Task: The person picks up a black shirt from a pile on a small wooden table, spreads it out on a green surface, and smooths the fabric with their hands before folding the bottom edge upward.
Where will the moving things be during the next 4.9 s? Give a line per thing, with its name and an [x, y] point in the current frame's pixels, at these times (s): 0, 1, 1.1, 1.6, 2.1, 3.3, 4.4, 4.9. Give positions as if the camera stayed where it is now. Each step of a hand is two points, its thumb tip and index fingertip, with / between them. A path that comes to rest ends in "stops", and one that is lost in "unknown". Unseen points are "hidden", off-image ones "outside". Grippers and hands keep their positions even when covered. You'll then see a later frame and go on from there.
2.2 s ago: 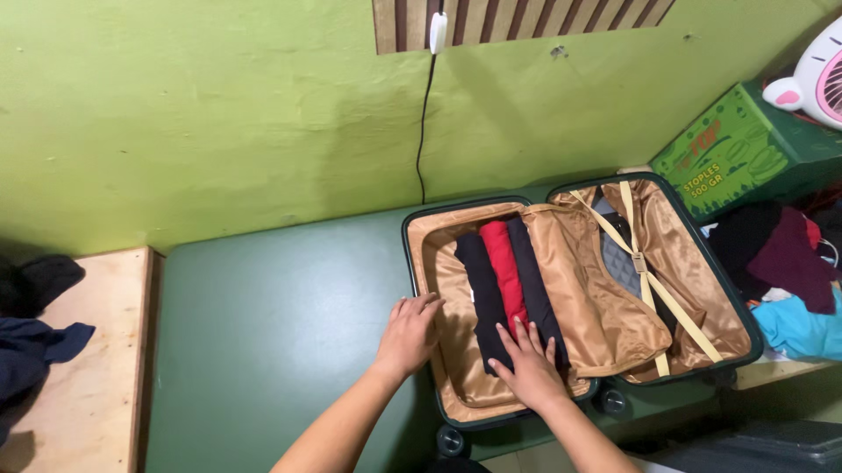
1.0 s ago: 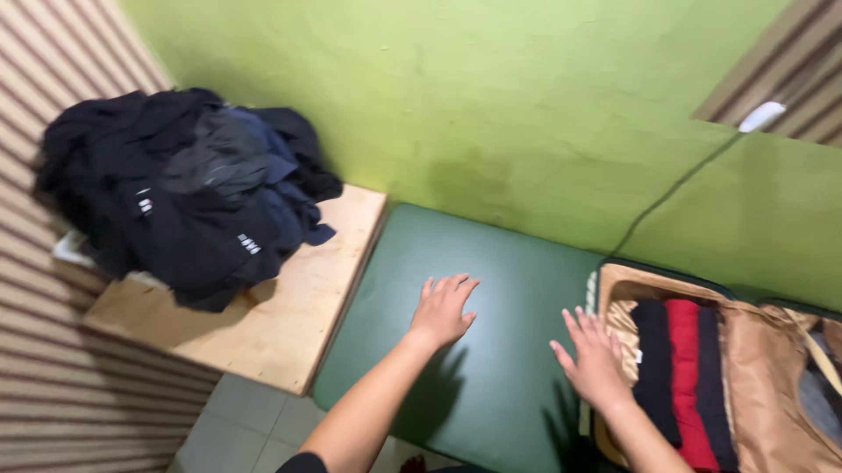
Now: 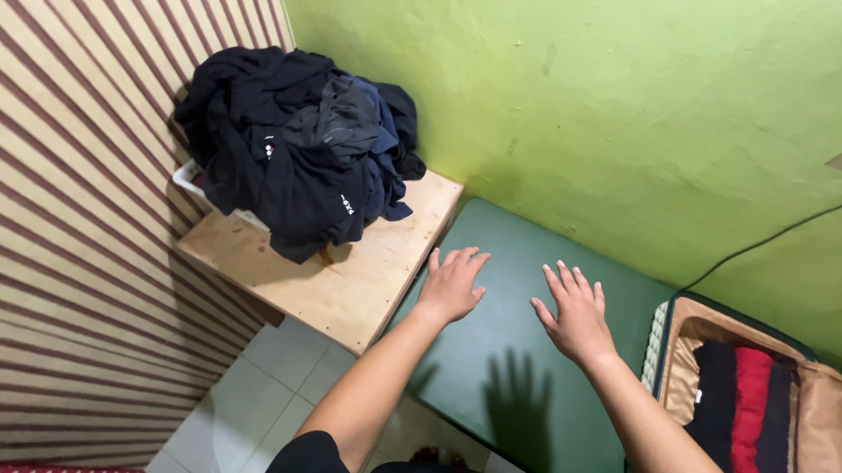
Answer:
black T-shirt with white print: [311, 197] [311, 197] [311, 197] [311, 197] [311, 197] [276, 140] [253, 114] [254, 107]
left hand: [481, 292]/[484, 255] [444, 292]/[439, 256] [439, 292]/[432, 256] [405, 274]/[397, 239] [348, 233]/[341, 200] [276, 136]/[268, 120] [284, 124]/[285, 109] [294, 154]/[298, 142]
right hand: [535, 303]/[548, 268] [500, 286]/[504, 250] [494, 285]/[498, 248] [458, 266]/[460, 229] [404, 239]/[404, 203] [305, 179]/[305, 145] [297, 155]/[309, 98] [307, 157]/[295, 108]

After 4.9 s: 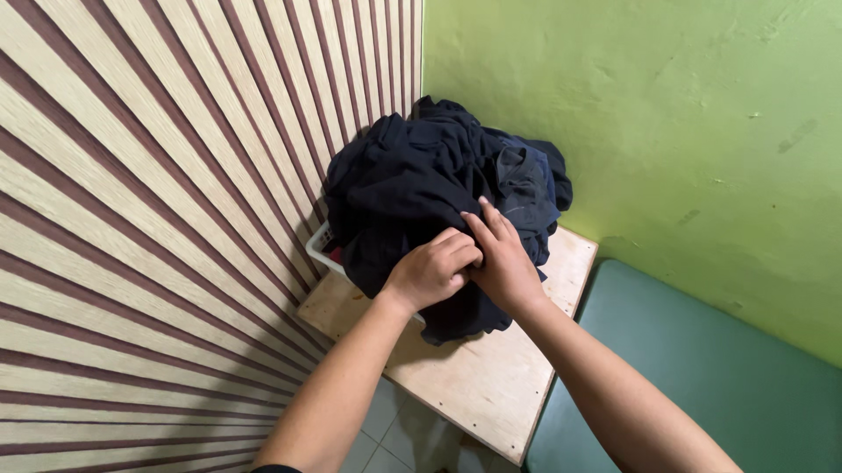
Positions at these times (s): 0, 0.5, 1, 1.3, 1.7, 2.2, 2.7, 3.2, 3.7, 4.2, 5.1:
black T-shirt with white print: [441, 230] [446, 231] [451, 237] [449, 241] [462, 242] [481, 250] [521, 262] [575, 284] [634, 309] [672, 355] [712, 436]
left hand: [462, 270]/[474, 259] [456, 264]/[464, 242] [439, 252]/[419, 191] [418, 246]/[418, 191] [419, 252]/[423, 191] [445, 264]/[454, 214] [487, 282]/[506, 232] [545, 309]/[572, 259] [596, 341]/[628, 292] [628, 385]/[665, 339] [671, 467]/[695, 417]
right hand: [471, 267]/[464, 211] [476, 261]/[484, 215] [478, 257]/[492, 219] [482, 264]/[494, 226] [493, 268]/[510, 233] [519, 283]/[538, 245] [564, 299]/[579, 269] [626, 329]/[642, 300] [682, 366]/[701, 338] [722, 410]/[740, 383] outside/[782, 461]

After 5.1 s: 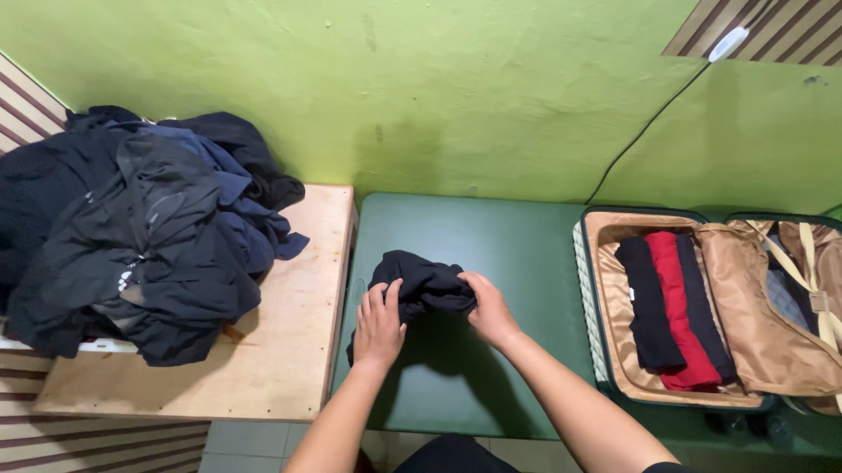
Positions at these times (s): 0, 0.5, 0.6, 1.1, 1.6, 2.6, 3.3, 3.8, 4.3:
black T-shirt with white print: [418, 286] [425, 310] [425, 310] [428, 316] [430, 318] [433, 321] stops
left hand: [403, 326]/[396, 280] [422, 352]/[413, 301] [423, 354]/[415, 303] [431, 369]/[422, 313] [437, 375]/[430, 321] [447, 364]/[458, 325] [466, 364]/[466, 329] [470, 347]/[472, 331] [473, 364]/[469, 343]
right hand: [467, 300]/[459, 277] [484, 316]/[472, 293] [483, 316]/[473, 295] [487, 327]/[476, 306] [501, 348]/[481, 312] [501, 356]/[493, 310] [495, 344]/[505, 339] [475, 360]/[481, 342] [475, 347]/[485, 333]

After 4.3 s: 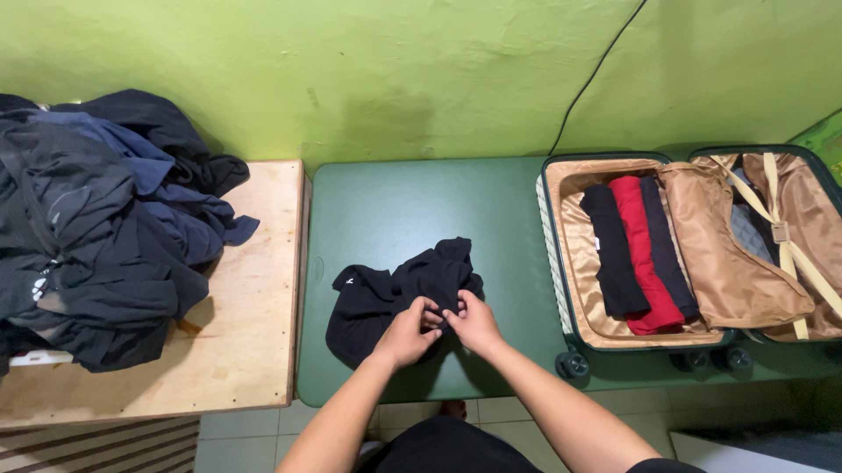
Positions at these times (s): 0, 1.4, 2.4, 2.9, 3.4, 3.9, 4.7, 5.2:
black T-shirt with white print: [404, 294] [423, 298] [422, 303] [414, 306] [411, 302] [417, 300] [427, 305] [440, 311]
left hand: [440, 331]/[434, 310] [410, 352]/[391, 304] [406, 360]/[394, 304] [413, 375]/[412, 329] [418, 369]/[413, 322] [423, 374]/[407, 309] [419, 380]/[407, 313] [430, 389]/[422, 328]
right hand: [445, 312]/[455, 298] [511, 256]/[506, 251] [457, 302]/[483, 279] [451, 296]/[467, 266] [441, 288]/[450, 259] [450, 329]/[458, 314] [496, 312]/[498, 301] [508, 300]/[512, 291]

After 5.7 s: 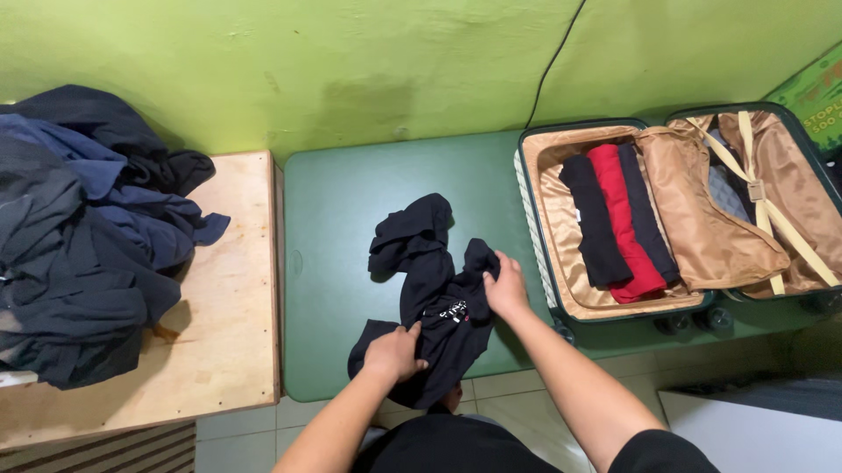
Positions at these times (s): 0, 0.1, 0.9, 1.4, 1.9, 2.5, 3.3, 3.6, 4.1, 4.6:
left hand: [425, 368]/[417, 320] [424, 352]/[417, 317] [423, 304]/[442, 257] [414, 297]/[426, 252] [405, 290]/[410, 252] [387, 287]/[386, 260] [377, 307]/[371, 286] [372, 316]/[366, 292] [370, 321]/[362, 296] [366, 324]/[357, 299]
right hand: [486, 274]/[498, 250] [481, 283]/[495, 256] [452, 346]/[448, 309] [453, 343]/[451, 307] [455, 341]/[453, 305] [457, 332]/[453, 299] [464, 331]/[455, 301] [465, 327]/[456, 301] [469, 311]/[457, 290] [468, 296]/[459, 278]

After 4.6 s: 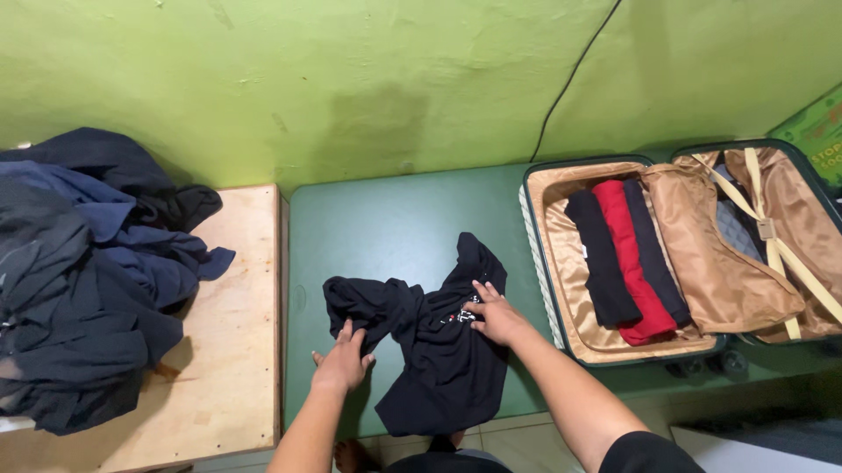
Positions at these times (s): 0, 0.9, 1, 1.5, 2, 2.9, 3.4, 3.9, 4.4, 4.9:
left hand: [370, 358]/[362, 331] [360, 314]/[352, 301] [366, 304]/[368, 283] [387, 288]/[402, 280] [383, 283]/[387, 282] [377, 295]/[379, 282] [364, 311]/[370, 298] [363, 351]/[367, 333] [356, 395]/[372, 374] [352, 422]/[368, 393]
right hand: [474, 328]/[464, 309] [462, 340]/[457, 306] [455, 352]/[455, 318] [454, 377]/[452, 337] [456, 378]/[454, 338] [458, 380]/[454, 339] [459, 379]/[454, 337] [460, 376]/[455, 333] stops

